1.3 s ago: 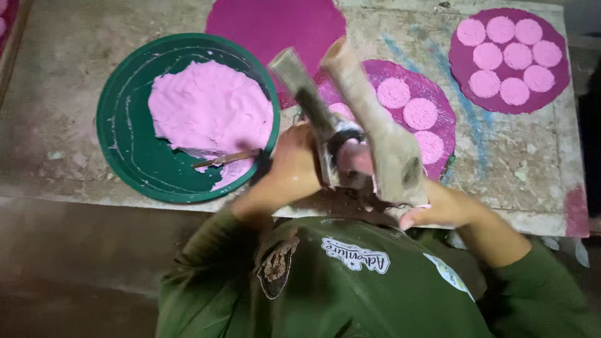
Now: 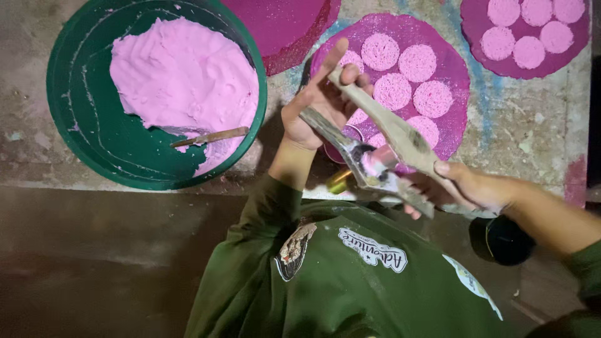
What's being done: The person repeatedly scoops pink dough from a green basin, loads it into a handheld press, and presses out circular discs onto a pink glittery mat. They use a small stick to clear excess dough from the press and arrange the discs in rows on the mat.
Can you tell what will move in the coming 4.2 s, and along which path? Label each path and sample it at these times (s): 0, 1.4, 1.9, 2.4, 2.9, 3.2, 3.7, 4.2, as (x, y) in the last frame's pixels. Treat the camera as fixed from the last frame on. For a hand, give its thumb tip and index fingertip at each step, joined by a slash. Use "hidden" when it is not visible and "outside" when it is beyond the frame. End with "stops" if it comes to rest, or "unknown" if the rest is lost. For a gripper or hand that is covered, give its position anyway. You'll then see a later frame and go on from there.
wooden dough press with brass barrel: (380, 158) (362, 128) (375, 122) (403, 131) (480, 126) (358, 8) (277, 28) (277, 28)
white ring mold: (342, 144) (342, 144) (342, 144) (342, 144) (355, 144) (299, 167) (279, 162) (280, 166)
pink mesh mat: (394, 89) (394, 89) (394, 89) (394, 89) (394, 89) (394, 89) (394, 89) (404, 100)
left hand: (308, 94)/(346, 51) (292, 70)/(302, 76) (308, 64)/(316, 68) (338, 124)/(325, 101) (354, 170)/(325, 128) (306, 185)/(279, 150) (294, 169)/(287, 149) (310, 119)/(302, 110)
right hand: (434, 162)/(400, 185) (391, 145)/(403, 169) (403, 139)/(419, 169) (431, 168)/(411, 149) (482, 169)/(454, 140) (370, 60)/(369, 55) (306, 44)/(309, 41) (464, 74)/(459, 75)

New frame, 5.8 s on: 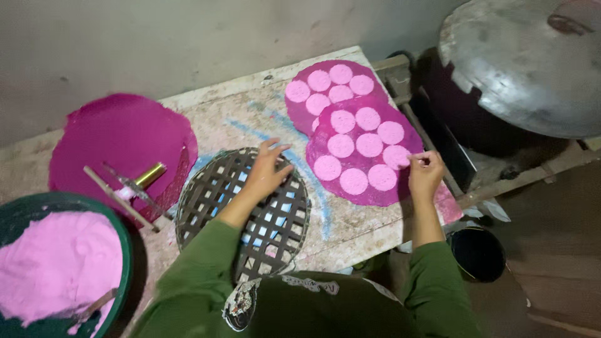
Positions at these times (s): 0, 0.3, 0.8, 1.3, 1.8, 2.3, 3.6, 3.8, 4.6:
wooden dough press with brass barrel: (128, 192) (128, 192) (128, 192) (128, 192) (128, 192) (128, 192) (134, 168) (164, 137) (247, 222)
pink mesh mat: (122, 152) (122, 152) (122, 152) (137, 138) (127, 138) (239, 165) (221, 213) stops
round woven bamboo tray: (244, 214) (248, 208) (192, 226) (192, 226) (192, 226) (192, 226) (192, 226) (192, 226) hidden
left hand: (293, 165)/(292, 140) (223, 227)/(213, 206) (136, 309)/(114, 296) (98, 315)/(93, 307) (103, 316)/(103, 310) (94, 326)/(97, 320) (212, 314)/(218, 300) (217, 311)/(218, 304) (179, 207)/(221, 179)
right hand: (409, 151)/(414, 154) (306, 162)/(323, 163) (107, 256)/(72, 237) (177, 132)/(188, 125) (181, 118)/(186, 114) (310, 157)/(316, 139) (194, 162)/(189, 149) (212, 134)/(215, 132) (317, 217)/(319, 240)

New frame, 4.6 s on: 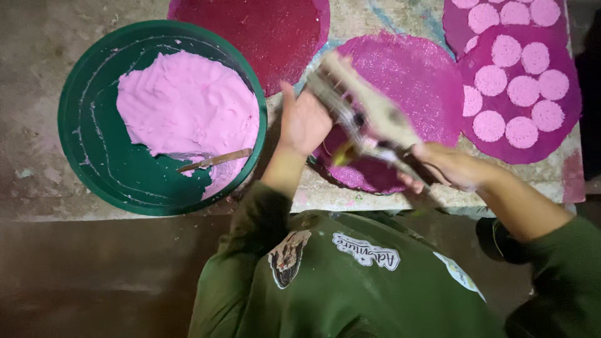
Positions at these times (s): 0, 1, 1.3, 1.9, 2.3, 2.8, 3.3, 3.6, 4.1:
wooden dough press with brass barrel: (374, 127) (356, 113) (340, 116) (359, 105) (365, 108) (408, 94) (459, 118) (442, 105) (301, 250)
white ring mold: (259, 180) (259, 180) (259, 180) (259, 180) (259, 180) (340, 136) (340, 126) (343, 108) (349, 77)
left hand: (283, 87)/(331, 70) (283, 74)/(301, 86) (265, 73)/(285, 87) (281, 64)/(303, 75) (309, 88)/(342, 105) (330, 146)/(326, 115) (342, 148)/(323, 97) (379, 126)/(380, 50) (299, 228)/(303, 212)
right hand: (416, 150)/(402, 174) (383, 119)/(397, 127) (365, 123)/(375, 135) (383, 108)/(393, 122) (392, 112)/(398, 131) (428, 113)/(406, 131) (469, 150)/(436, 153) (440, 144)/(426, 151) (351, 238)/(345, 190)

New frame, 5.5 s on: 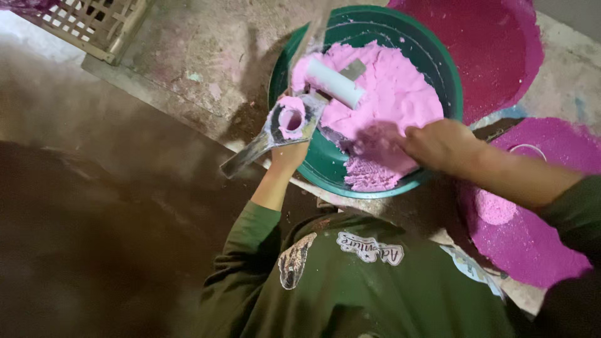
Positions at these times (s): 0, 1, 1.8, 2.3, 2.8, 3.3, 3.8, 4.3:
wooden dough press with brass barrel: (296, 105) (331, 112) (339, 109) (341, 112) (332, 79) (326, 65) (358, 92) (466, 232)
flat wooden stick: (387, 139) (404, 137) (393, 112) (374, 121) (338, 63) (372, 107) (379, 170) (379, 170)
left hand: (313, 116)/(304, 111) (343, 125)/(337, 86) (354, 125)/(351, 96) (352, 126)/(353, 84) (341, 89)/(322, 49) (341, 79)/(324, 32) (349, 130)/(354, 121) (448, 235)/(451, 213)
right hand: (414, 149)/(397, 139) (455, 144)/(431, 130) (459, 125)/(436, 112) (419, 138)/(410, 121) (383, 117)/(373, 82) (380, 122)/(380, 99) (418, 117)/(446, 57) (506, 276)/(545, 279)

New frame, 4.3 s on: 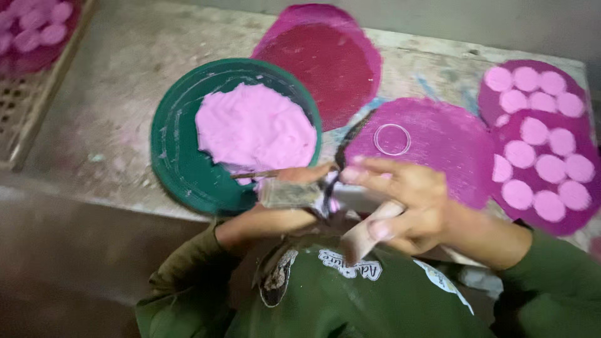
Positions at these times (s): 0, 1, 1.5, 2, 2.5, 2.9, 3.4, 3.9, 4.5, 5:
wooden dough press with brass barrel: (338, 202) (529, 228) (509, 218) (479, 221) (439, 196) (407, 185) (414, 177) (421, 179) (410, 174) (501, 190)
white ring mold: (393, 140) (393, 140) (398, 175) (390, 195) (397, 195) stops
pink mesh mat: (420, 155) (430, 173) (456, 167) stops
round woven bamboo tray: hidden (361, 195) (400, 227) stops
left hand: (338, 212)/(339, 193) (348, 163)/(347, 151) (376, 201)/(384, 182) (379, 209)/(391, 193) (377, 137)/(388, 138) (346, 136)/(355, 139) (362, 121)/(367, 127) (365, 129)/(370, 133) (370, 136)/(376, 125) (382, 215)/(389, 158)
right hand: (369, 223)/(367, 210) (500, 286)/(494, 242) (486, 277)/(477, 246) (480, 273)/(461, 247) (471, 210)/(455, 242) (435, 204)/(441, 239) (436, 198)/(439, 215) (441, 195)/(449, 224) (430, 203)/(424, 196) (533, 236)/(482, 217)

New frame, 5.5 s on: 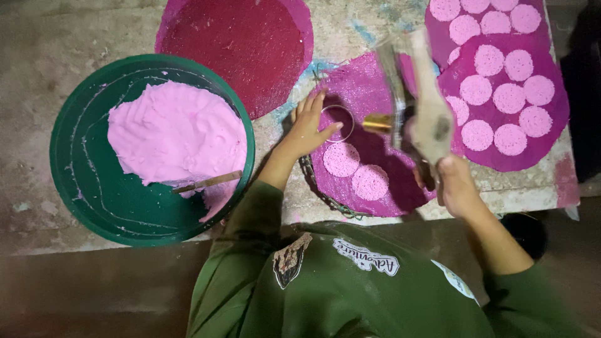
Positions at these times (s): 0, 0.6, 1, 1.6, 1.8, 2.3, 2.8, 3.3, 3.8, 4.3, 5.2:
wooden dough press with brass barrel: (418, 127) (333, 104) (351, 100) (352, 105) (362, 74) (311, 226) (239, 244) (200, 151) (159, 167) (126, 164) (140, 166)
flat wooden stick: (208, 182) (208, 182) (208, 182) (208, 182) (208, 182) (208, 182) (208, 182) (208, 182) (208, 182) (176, 175) (190, 180)
left hand: (342, 125)/(325, 85) (245, 67)/(273, 81) (272, 64)/(294, 81) (279, 70)/(296, 83) (272, 45)/(304, 49) (298, 234)/(314, 223) (211, 258)/(217, 221) (220, 182)/(231, 181) (185, 187)/(191, 183) (155, 168)/(142, 162) (160, 167)/(149, 161)
right hand: (446, 159)/(417, 169) (358, 111)/(371, 129) (374, 108)/(390, 120) (376, 112)/(390, 122) (388, 82)/(401, 87) (351, 235)/(352, 172) (322, 253)/(338, 222) (321, 85)/(296, 58) (351, 124)/(336, 109) (237, 163)/(230, 153) (271, 158)/(264, 159)

